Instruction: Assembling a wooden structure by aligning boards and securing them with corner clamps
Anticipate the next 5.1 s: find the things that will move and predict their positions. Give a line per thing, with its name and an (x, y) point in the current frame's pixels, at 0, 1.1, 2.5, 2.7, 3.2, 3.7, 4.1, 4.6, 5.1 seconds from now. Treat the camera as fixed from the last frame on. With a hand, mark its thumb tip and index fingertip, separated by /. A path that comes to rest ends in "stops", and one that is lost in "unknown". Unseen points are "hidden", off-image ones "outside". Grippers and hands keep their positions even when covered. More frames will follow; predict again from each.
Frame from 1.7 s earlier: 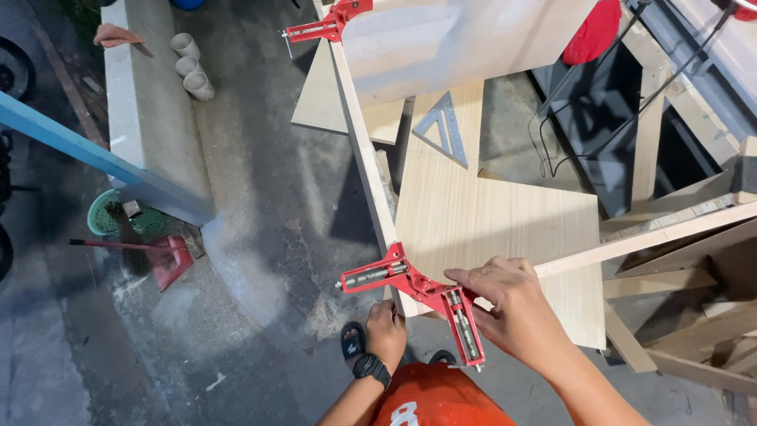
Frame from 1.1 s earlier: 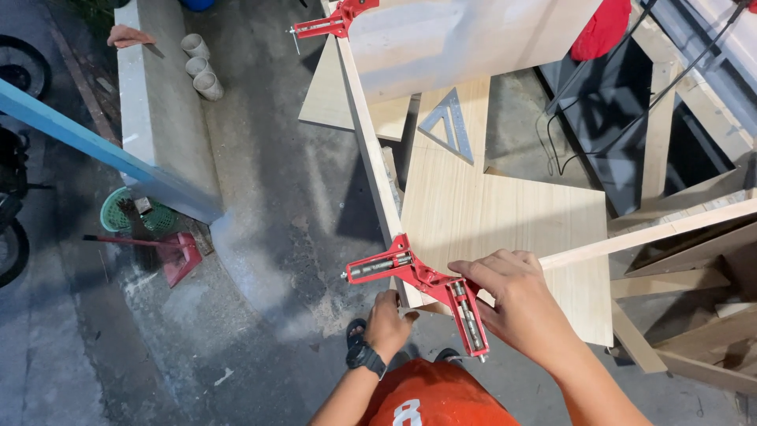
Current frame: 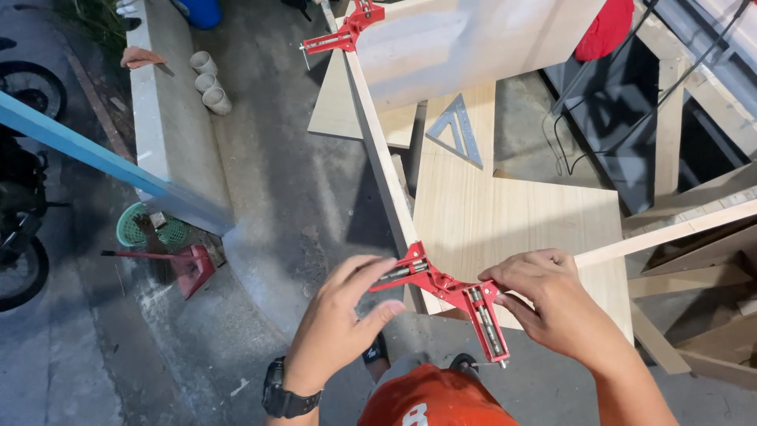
light wooden board: (639, 243) (613, 248) (608, 246) (608, 244) (612, 245) (614, 245) (612, 244) stops
left hand: (399, 301)/(395, 262) (445, 311)/(428, 253) (447, 308)/(428, 252) (447, 312)/(429, 253) (451, 309)/(429, 253) (446, 308)/(430, 252) (446, 307)/(430, 255) (445, 310)/(429, 252) (442, 315)/(428, 232)
right hand: (497, 296)/(481, 287) (482, 298)/(464, 279) (473, 297)/(445, 272) (470, 297)/(446, 273) (473, 300)/(450, 273) (474, 300)/(449, 274) (473, 298)/(447, 272) (472, 299)/(448, 272) (464, 302)/(446, 272)

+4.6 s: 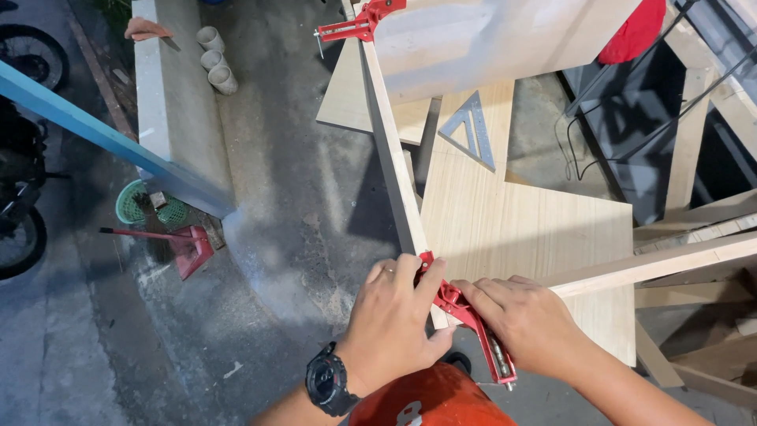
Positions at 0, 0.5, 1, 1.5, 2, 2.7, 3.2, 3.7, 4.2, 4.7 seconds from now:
left hand: (453, 327)/(441, 266) (449, 331)/(440, 243) (451, 329)/(439, 249) (450, 329)/(441, 244) (460, 331)/(443, 239) (454, 332)/(440, 240) (455, 330)/(441, 240) (472, 343)/(434, 218) (369, 294)/(373, 275) (346, 289)/(369, 297)
right hand: (480, 315)/(457, 285) (472, 318)/(455, 285) (454, 376)/(455, 285) (452, 355)/(455, 284) (466, 324)/(456, 283) (478, 314)/(457, 285) stops

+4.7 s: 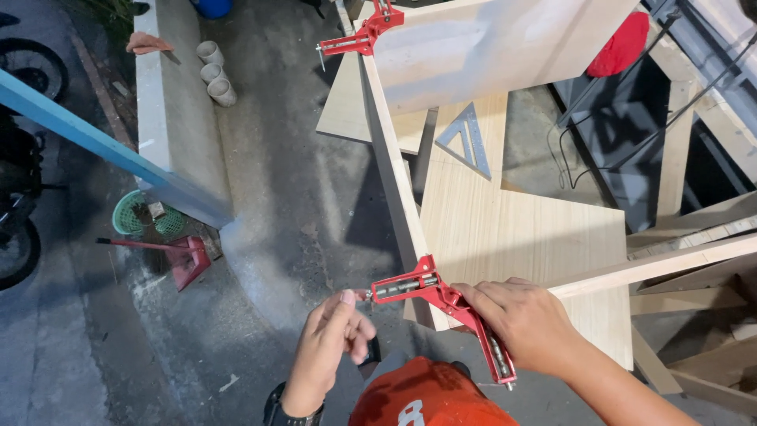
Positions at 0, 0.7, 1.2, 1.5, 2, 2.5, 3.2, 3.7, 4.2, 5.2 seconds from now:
left hand: (349, 295)/(372, 303) (349, 303)/(356, 287) (374, 304)/(355, 320) (345, 272)/(378, 310) (376, 287)/(381, 297) (373, 290)/(377, 288) (376, 302)/(383, 302) (371, 280)/(377, 321) (371, 285)/(382, 308) (419, 284)/(430, 291)
right hand: (476, 318)/(457, 287) (456, 336)/(458, 289) stops

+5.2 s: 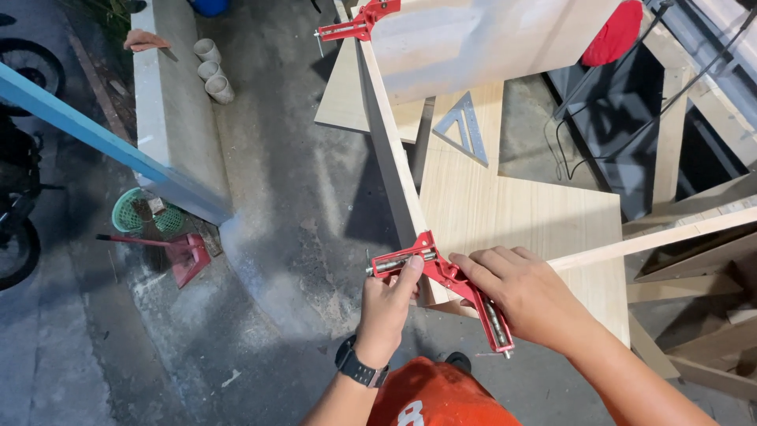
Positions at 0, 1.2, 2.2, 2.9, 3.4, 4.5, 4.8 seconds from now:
light wooden board: (623, 248) (654, 258) (649, 250) (650, 250) (649, 250) stops
left hand: (417, 259)/(428, 267) (412, 325)/(411, 298) (425, 305)/(416, 288) (422, 305)/(419, 292) (421, 305)/(420, 291) (435, 309)/(412, 284) (452, 309)/(422, 282)
right hand: (455, 305)/(454, 260) (552, 295)/(554, 250) (535, 276)/(571, 269) (537, 275)/(563, 264) (537, 277)/(566, 267) (519, 293)/(520, 241) (512, 286)/(506, 254)

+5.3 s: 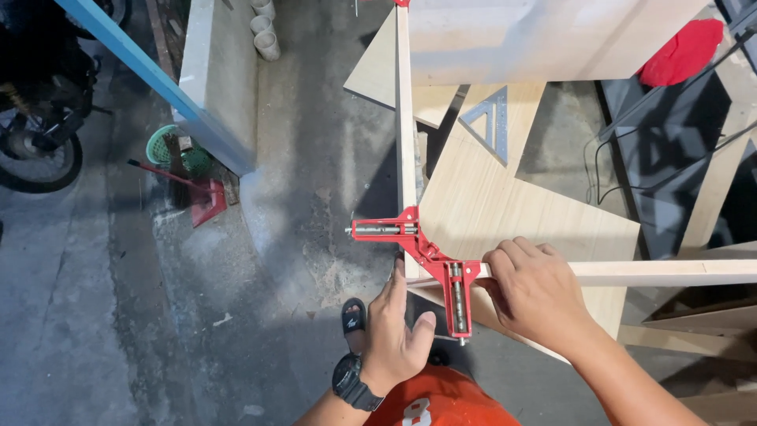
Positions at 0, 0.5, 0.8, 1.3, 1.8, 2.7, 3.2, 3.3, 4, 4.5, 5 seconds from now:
left hand: (426, 313)/(403, 257) (398, 304)/(390, 257) (403, 303)/(423, 275) (423, 283)/(471, 267) (435, 276)/(463, 264) (438, 273)/(456, 271) (437, 274)/(454, 272) (436, 274)/(452, 273) (374, 292)/(378, 279) (413, 293)/(396, 290) (414, 291)/(397, 291)
right hand: (484, 278)/(499, 274) (494, 284)/(478, 247) (510, 331)/(501, 323) (442, 353)/(441, 333) (436, 337)/(435, 333) (492, 338)/(482, 331) (488, 331)/(496, 319) (486, 331)/(496, 319) (530, 299)/(539, 289) (513, 284)/(522, 262) (512, 282)/(523, 266)

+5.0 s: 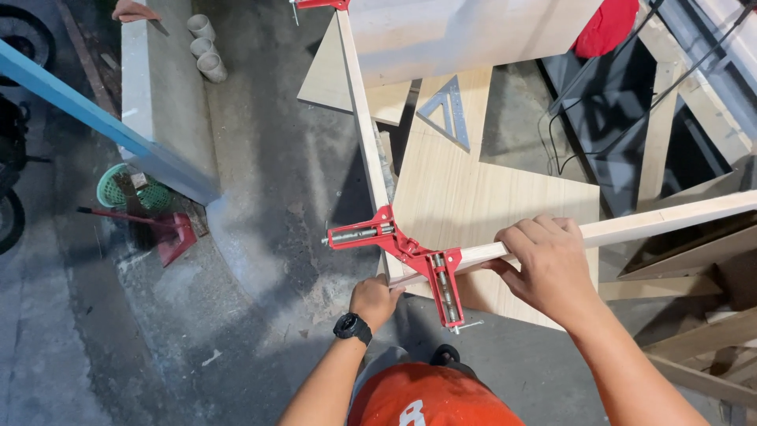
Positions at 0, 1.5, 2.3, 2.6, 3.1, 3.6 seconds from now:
light wooden board: (603, 232) (599, 229) (599, 222) (593, 220) (553, 213) (553, 213)
right hand: (493, 260)/(501, 243) (491, 261)/(500, 233) (491, 264)/(502, 245) (486, 264)/(495, 234) (413, 314)/(416, 305) (401, 310)/(408, 297)

